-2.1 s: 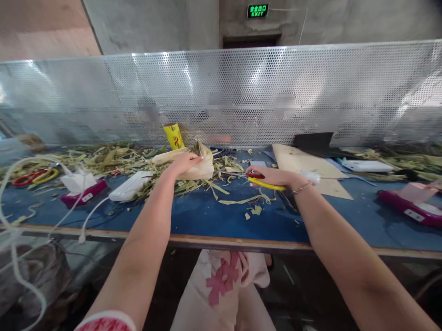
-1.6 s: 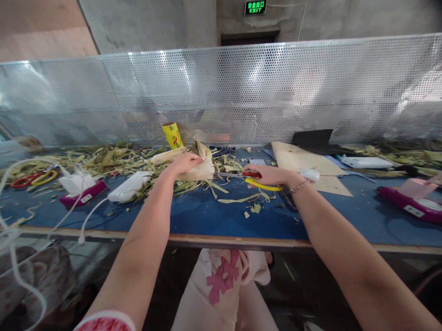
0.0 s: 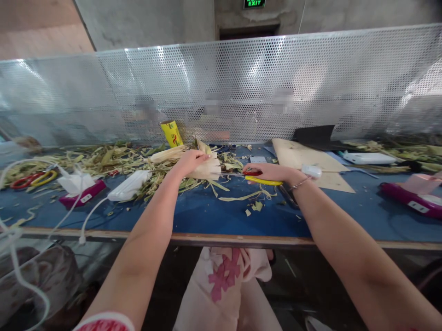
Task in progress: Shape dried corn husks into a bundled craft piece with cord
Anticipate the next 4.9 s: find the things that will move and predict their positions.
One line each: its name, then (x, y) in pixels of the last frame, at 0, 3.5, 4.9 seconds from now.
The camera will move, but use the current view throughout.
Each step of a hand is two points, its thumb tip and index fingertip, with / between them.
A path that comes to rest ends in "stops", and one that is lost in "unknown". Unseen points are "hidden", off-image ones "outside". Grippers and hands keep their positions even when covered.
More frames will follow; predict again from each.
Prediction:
pale dried corn husk bundle: (209, 169) (227, 183) (226, 182)
red and yellow handled scissors: (253, 177) (264, 179) (264, 179)
left hand: (210, 156)/(198, 162) (223, 159)/(224, 163) (224, 156)/(224, 165)
right hand: (246, 181)/(242, 175) (227, 159)/(226, 164) (228, 157)/(228, 162)

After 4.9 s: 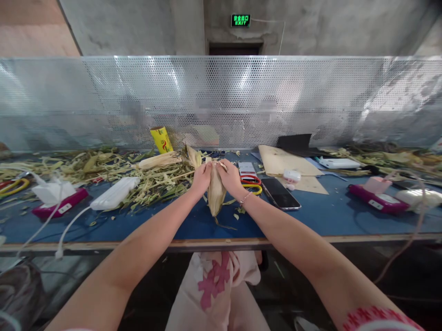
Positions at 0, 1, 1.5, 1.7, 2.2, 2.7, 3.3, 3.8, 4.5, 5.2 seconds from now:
pale dried corn husk bundle: (215, 188) (214, 179) (214, 182) (211, 182) (214, 176) (209, 175) (210, 173) (211, 170) (216, 172) (221, 171)
right hand: (217, 164)/(217, 169) (212, 170)/(219, 162) (216, 169)/(217, 171) (214, 174)/(209, 175) (218, 168)/(223, 175) (215, 170)/(217, 175) (214, 172)/(224, 178) (215, 173)/(223, 177) (219, 167)/(219, 169) (217, 166)/(219, 166)

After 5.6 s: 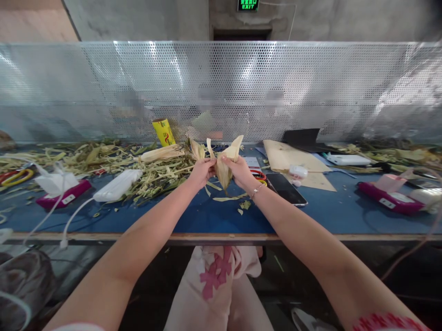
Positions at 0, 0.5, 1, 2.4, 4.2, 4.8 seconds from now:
pale dried corn husk bundle: (224, 164) (225, 165) (217, 160) (214, 151) (207, 147) (211, 148)
left hand: (219, 160)/(217, 163) (228, 169)/(224, 165) (222, 162)/(218, 157) (222, 160)/(219, 161) (205, 156)/(205, 163) (205, 158)/(206, 165)
right hand: (222, 157)/(223, 157) (222, 159)/(222, 158) (221, 161)/(224, 164) (223, 164)/(219, 168) (214, 180)/(212, 181) (222, 166)/(219, 168)

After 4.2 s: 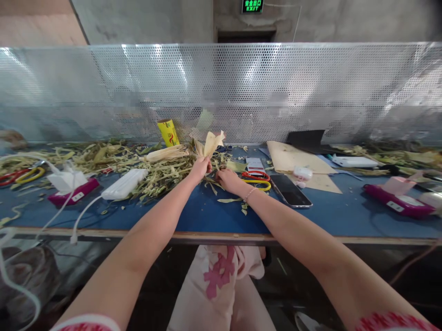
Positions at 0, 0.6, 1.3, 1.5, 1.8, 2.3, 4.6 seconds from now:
pale dried corn husk bundle: (211, 147) (215, 148) (214, 162) (212, 162) (211, 157) (218, 152) (190, 142)
left hand: (209, 156)/(209, 163) (209, 158)/(210, 165) (208, 167)/(204, 173) (205, 167)/(202, 173) (205, 163)/(203, 170) (212, 162)/(210, 170) (186, 149)/(190, 155)
right hand: (218, 180)/(216, 181) (225, 166)/(223, 168) (218, 176)/(216, 179) (224, 166)/(224, 169) (227, 160)/(230, 166) (215, 182)/(215, 183) (251, 143)/(248, 143)

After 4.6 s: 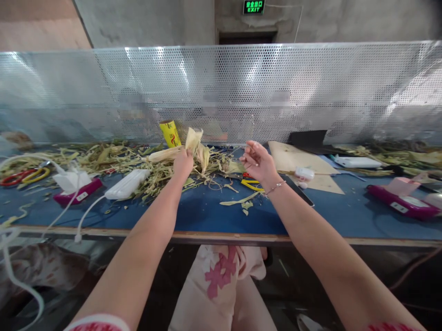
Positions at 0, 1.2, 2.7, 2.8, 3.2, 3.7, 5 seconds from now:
pale dried corn husk bundle: (192, 143) (186, 126) (194, 132) (193, 133) (178, 133) (198, 134) (159, 135)
thin pale cord: hidden hidden hidden (252, 135) (250, 155) (240, 155) (235, 160)
left hand: (188, 149)/(192, 156) (189, 138)/(190, 146) (197, 145)/(197, 151) (195, 145)/(195, 151) (183, 144)/(186, 149) (199, 147)/(200, 153) (170, 145)/(170, 148)
right hand: (252, 144)/(249, 144) (248, 154)/(249, 152) unknown

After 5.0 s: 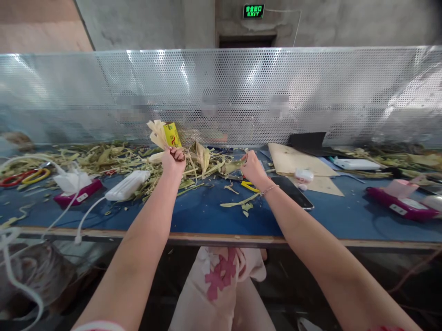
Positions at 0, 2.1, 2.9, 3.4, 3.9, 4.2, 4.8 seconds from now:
pale dried corn husk bundle: (160, 137) hidden (229, 148) (233, 155) (227, 168) (228, 169) (229, 148)
thin pale cord: (235, 162) (232, 157) (221, 166) (219, 170) (224, 171) (225, 174) (219, 178)
right hand: (238, 166)/(245, 159) (237, 156)/(236, 156) (228, 165)/(220, 164) (225, 169)/(217, 169) (228, 166)/(223, 167) (229, 166)/(225, 167) (224, 168)/(224, 163)

